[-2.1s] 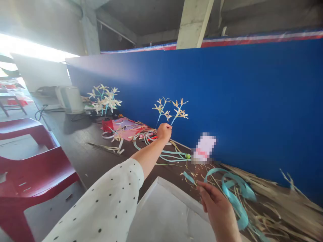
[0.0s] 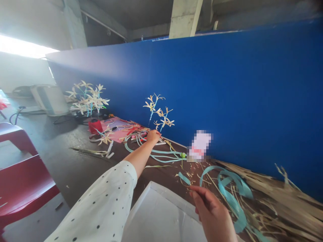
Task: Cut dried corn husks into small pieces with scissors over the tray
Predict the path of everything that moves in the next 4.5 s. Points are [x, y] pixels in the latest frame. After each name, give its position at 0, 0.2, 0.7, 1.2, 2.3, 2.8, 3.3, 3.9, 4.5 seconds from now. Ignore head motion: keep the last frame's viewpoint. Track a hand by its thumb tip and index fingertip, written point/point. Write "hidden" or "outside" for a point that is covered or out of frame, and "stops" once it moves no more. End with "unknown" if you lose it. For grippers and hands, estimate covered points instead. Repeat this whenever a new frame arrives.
small husk flower sprig with blue stem: [165, 120] [165, 120] [164, 120] [159, 124] [159, 124] [159, 124] [159, 124] [174, 142] [150, 115]
left hand: [161, 134]/[160, 135] [160, 134]/[159, 134] [160, 135]/[158, 134] [160, 140]/[159, 138] [87, 159]/[91, 156] [119, 171]/[124, 169] [156, 152]/[158, 153] [161, 145]/[162, 147] [144, 128]/[146, 128]
right hand: [195, 191]/[192, 189] [194, 191]/[191, 188] [194, 191]/[191, 188] [194, 191]/[192, 186] [191, 192]/[190, 186] [191, 191]/[191, 185] [190, 191]/[189, 188] [190, 193]/[187, 189] [188, 193]/[186, 190]

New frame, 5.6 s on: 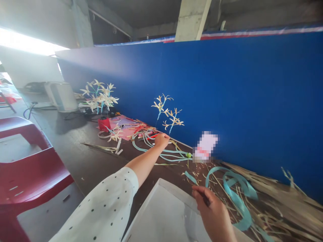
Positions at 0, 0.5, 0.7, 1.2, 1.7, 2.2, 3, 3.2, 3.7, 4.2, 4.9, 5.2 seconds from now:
thin wire stem: hidden hidden hidden hidden hidden hidden hidden [214, 179] [214, 183] [214, 182] [211, 187] [215, 192]
left hand: [168, 138]/[170, 139] [167, 137]/[169, 138] [167, 138]/[169, 138] [167, 138]/[167, 138] [167, 138]/[167, 138] [166, 140]/[165, 139] [194, 162]/[197, 156] [214, 177]/[218, 172] [213, 185]/[213, 183] [213, 182]/[213, 181] [216, 190]/[208, 187] [220, 196]/[212, 192]
right hand: [195, 191]/[193, 189] [194, 192]/[193, 189] [195, 192]/[192, 190] [194, 192]/[192, 190] [194, 192]/[192, 190] [196, 190]/[194, 187] [210, 187]/[206, 180] [213, 187]/[210, 182] [218, 186]/[215, 182] [218, 186]/[218, 184] [213, 190]/[214, 181] [215, 194]/[212, 182]

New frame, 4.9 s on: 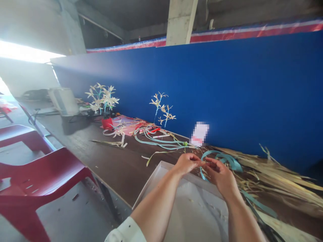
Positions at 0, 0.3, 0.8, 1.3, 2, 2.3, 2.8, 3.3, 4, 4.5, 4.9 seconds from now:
left hand: [206, 163]/[201, 163] [208, 163]/[203, 164] [208, 160]/[202, 163] [204, 156]/[206, 160] [200, 164]/[201, 166] [203, 161]/[202, 165] [205, 160]/[203, 164] [207, 163]/[200, 163] [206, 158]/[203, 163] [202, 156]/[201, 161] [201, 156]/[200, 162]

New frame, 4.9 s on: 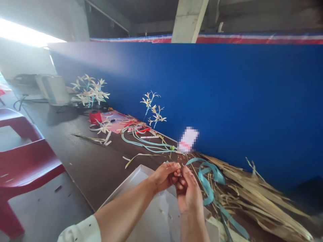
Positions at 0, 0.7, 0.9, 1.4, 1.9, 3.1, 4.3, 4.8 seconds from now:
thin wire stem: [181, 169] [183, 172] [183, 172] [183, 168] [184, 168] [194, 173] hidden hidden
left hand: [179, 166]/[178, 172] [179, 165]/[179, 171] [179, 163]/[179, 173] [181, 167]/[181, 172] [183, 167]/[180, 174] [185, 167]/[185, 171] stops
right hand: [185, 169]/[184, 168] [187, 172]/[188, 168] [187, 170]/[188, 167] [185, 170]/[187, 167] [187, 170]/[187, 167] [208, 174]/[212, 173] [191, 171]/[194, 171] unknown

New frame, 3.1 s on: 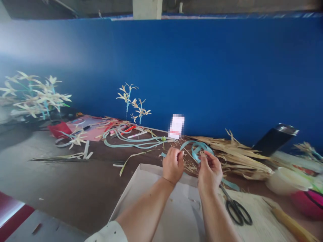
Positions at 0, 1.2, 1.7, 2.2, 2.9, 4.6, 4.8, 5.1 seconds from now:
short dried corn husk piece: hidden hidden hidden hidden hidden [212, 166] [211, 165] [215, 155]
right hand: [203, 153]/[205, 151] [186, 155]/[189, 154] unknown

